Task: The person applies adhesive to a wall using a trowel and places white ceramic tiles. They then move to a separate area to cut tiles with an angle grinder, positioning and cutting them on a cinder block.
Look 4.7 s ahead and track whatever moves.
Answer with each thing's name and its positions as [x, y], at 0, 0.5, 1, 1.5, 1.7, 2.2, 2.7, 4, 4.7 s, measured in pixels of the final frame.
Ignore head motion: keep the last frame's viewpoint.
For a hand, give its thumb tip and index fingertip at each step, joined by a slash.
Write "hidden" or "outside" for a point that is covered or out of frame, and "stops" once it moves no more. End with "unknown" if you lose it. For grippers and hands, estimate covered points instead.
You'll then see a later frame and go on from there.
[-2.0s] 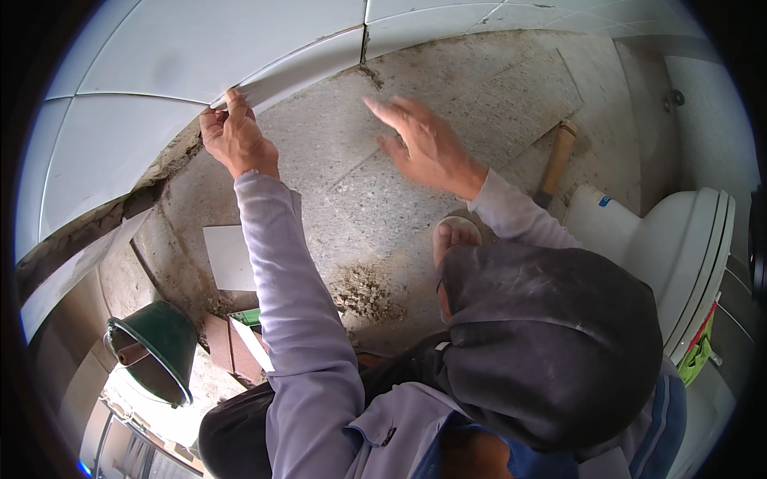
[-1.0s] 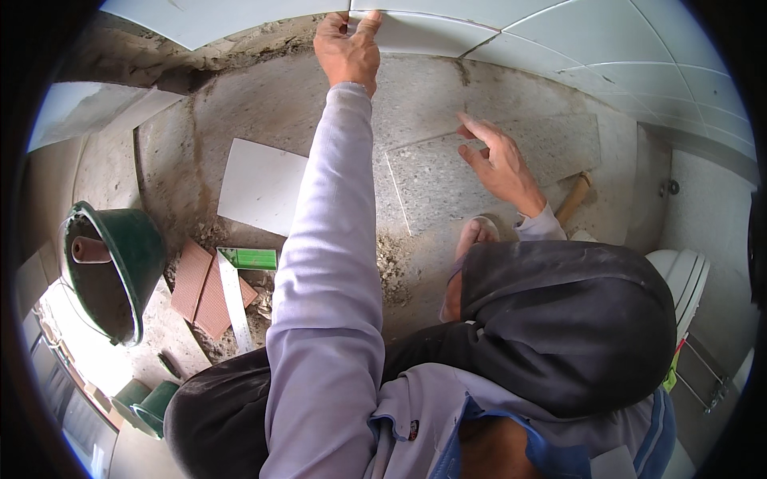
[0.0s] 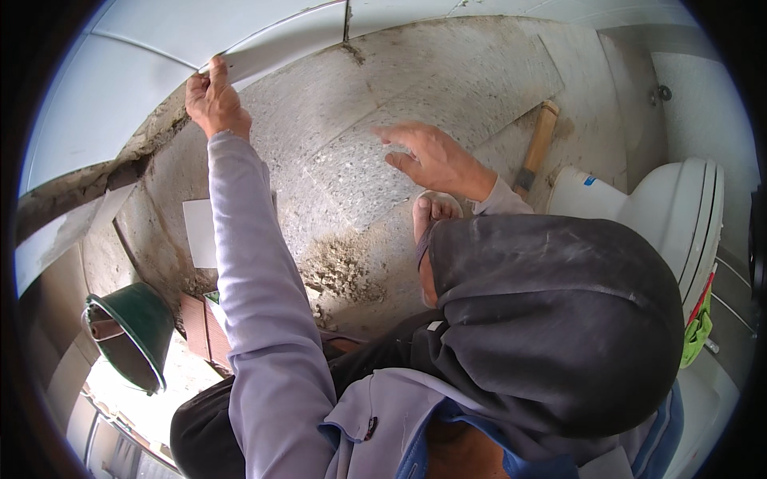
white ceramic tile with a dark dot: [282, 43] [275, 48] [279, 48] [282, 45] [282, 45] [282, 45] [238, 119] [75, 316] [98, 288]
plain white ceramic tile: [209, 232] [209, 232] [209, 232] [209, 232] [209, 232] [209, 232] [209, 232] [232, 225] [240, 195]
left hand: [216, 57]/[215, 68] [208, 63]/[207, 74] [219, 57]/[216, 71] [228, 55]/[225, 73] [226, 54]/[225, 68] [228, 58]/[228, 73] [166, 173]/[175, 167] [79, 361]/[73, 329] [92, 337]/[91, 301]
right hand: [388, 159]/[377, 130] [406, 148]/[394, 122] [392, 155]/[377, 130] [376, 176]/[362, 151] [379, 176]/[365, 151] [373, 166]/[358, 141] [275, 112]/[249, 45] [266, 237]/[226, 183] [245, 169]/[249, 173]

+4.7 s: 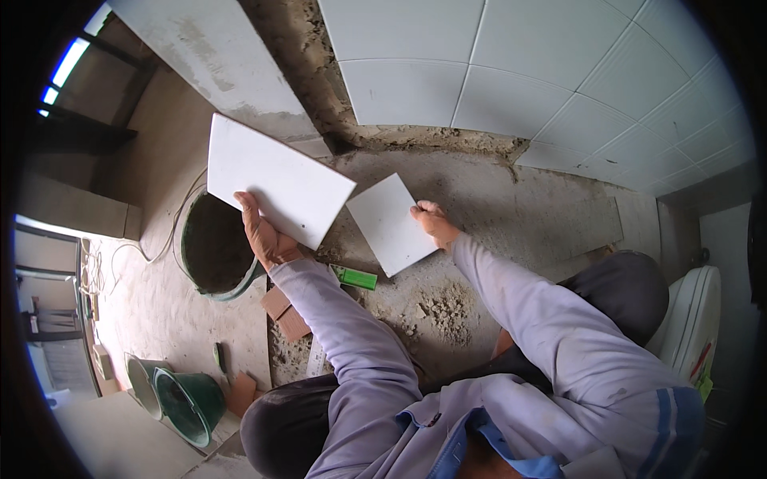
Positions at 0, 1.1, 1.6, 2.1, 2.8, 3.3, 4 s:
white ceramic tile with a dark dot: [276, 178] [258, 205] [375, 153] hidden hidden hidden hidden
plain white ceramic tile: [393, 223] [371, 134] [455, 69] hidden hidden hidden hidden
left hand: [233, 195]/[249, 181] [217, 219]/[225, 192] [364, 167]/[361, 130] unknown
right hand: [404, 209]/[403, 214] [373, 94]/[393, 99] [380, 78]/[385, 68] unknown

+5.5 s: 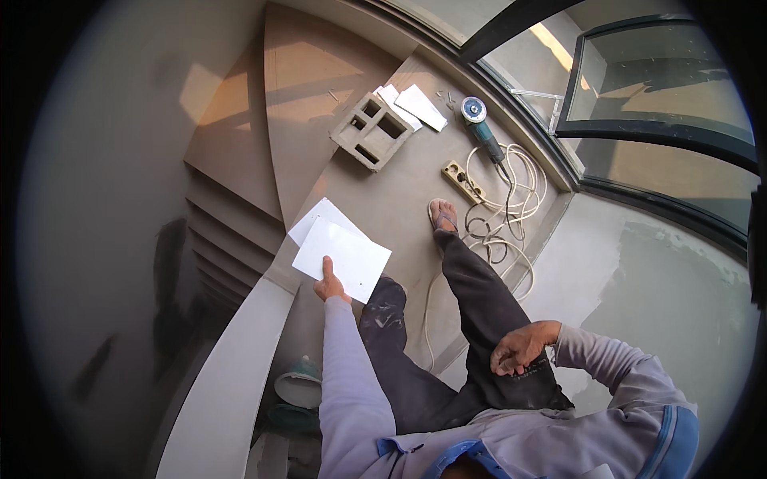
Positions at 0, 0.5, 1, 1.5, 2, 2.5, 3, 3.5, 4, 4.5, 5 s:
white ceramic tile with a dark dot: [343, 259] [353, 226] [351, 229] [345, 231] [371, 125] [376, 119] stops
plain white ceramic tile: [319, 217] [326, 196] [323, 201] [327, 201] [339, 208] stops
left hand: [328, 255]/[327, 267] [340, 227]/[340, 232] [339, 231]/[340, 237] [330, 232]/[329, 236] [349, 123]/[319, 116] [349, 115]/[326, 108] [351, 95]/[343, 87] [353, 90]/[348, 88] stops
right hand: [498, 365]/[502, 367] [427, 210]/[425, 208] [381, 221]/[381, 224] [372, 221]/[370, 222] [406, 128]/[403, 132] [410, 118]/[414, 126] [414, 127]/[410, 127] [411, 130]/[405, 125] stops

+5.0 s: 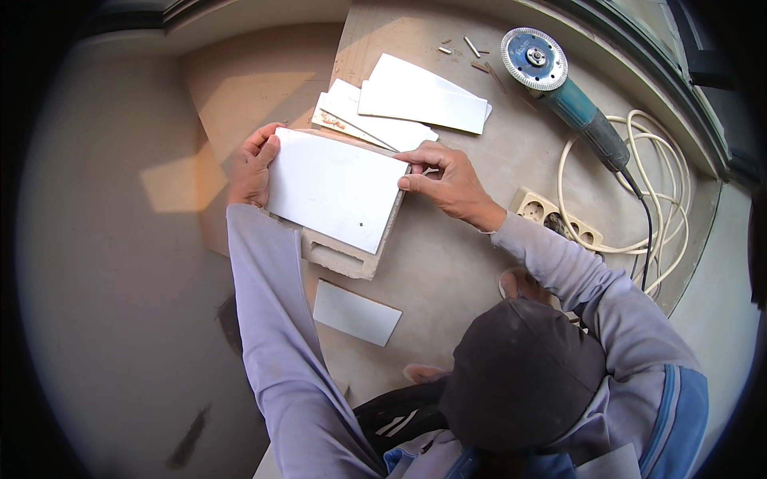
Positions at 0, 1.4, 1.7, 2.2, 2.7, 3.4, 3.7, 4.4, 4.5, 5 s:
white ceramic tile with a dark dot: [336, 188] [324, 213] stops
teal angle grinder: [568, 101] [552, 153] [406, 220] [306, 308] [296, 297] [285, 262] [273, 198] [281, 163] stops
left hand: [278, 135]/[282, 127] [455, 236]/[502, 176] [372, 300]/[413, 205] [286, 348]/[298, 289] [277, 354]/[287, 282] [259, 294]/[284, 236] [258, 238]/[286, 190] [282, 171]/[300, 161] stops
right hand: [401, 183]/[396, 162] [580, 246]/[557, 192] [492, 305]/[459, 225] [398, 350]/[341, 290] [398, 346]/[338, 282] [379, 325]/[339, 243] [357, 259]/[343, 190] [339, 216]/[339, 162] stops

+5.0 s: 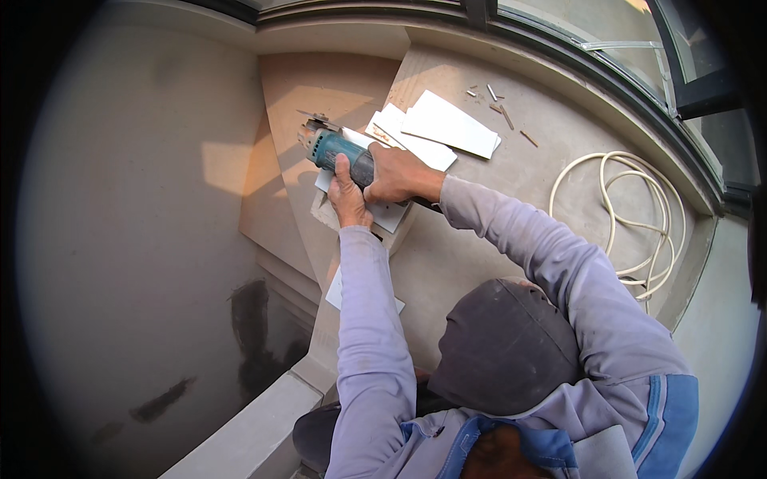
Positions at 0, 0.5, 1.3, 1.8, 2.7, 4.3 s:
left hand: [338, 157]/[349, 155] [337, 156]/[351, 155] [336, 156]/[351, 156] [337, 156]/[351, 156] [362, 189]/[329, 175] [395, 209]/[350, 172]

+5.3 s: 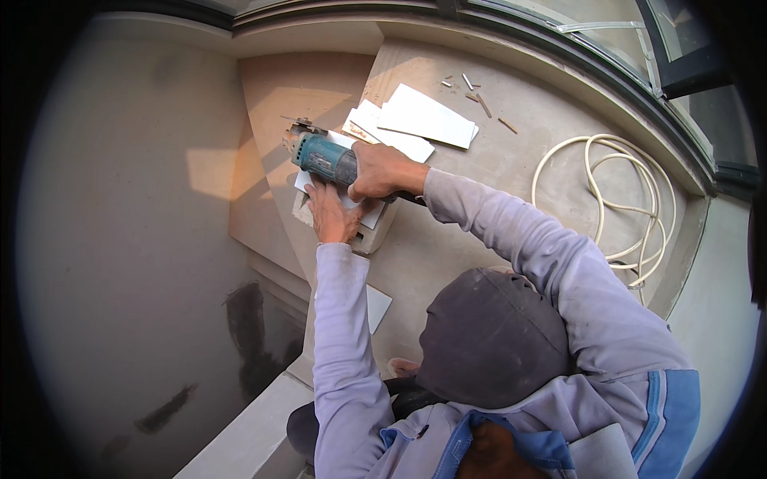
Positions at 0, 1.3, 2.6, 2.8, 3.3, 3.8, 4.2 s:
teal angle grinder: [324, 157] [330, 160] [334, 161] [335, 162] [339, 163] stops
right hand: [358, 197]/[366, 163] [363, 200]/[371, 166] [370, 204]/[378, 167] [371, 204]/[379, 168] [375, 205]/[382, 169] [379, 207]/[384, 170] [382, 208]/[387, 172]

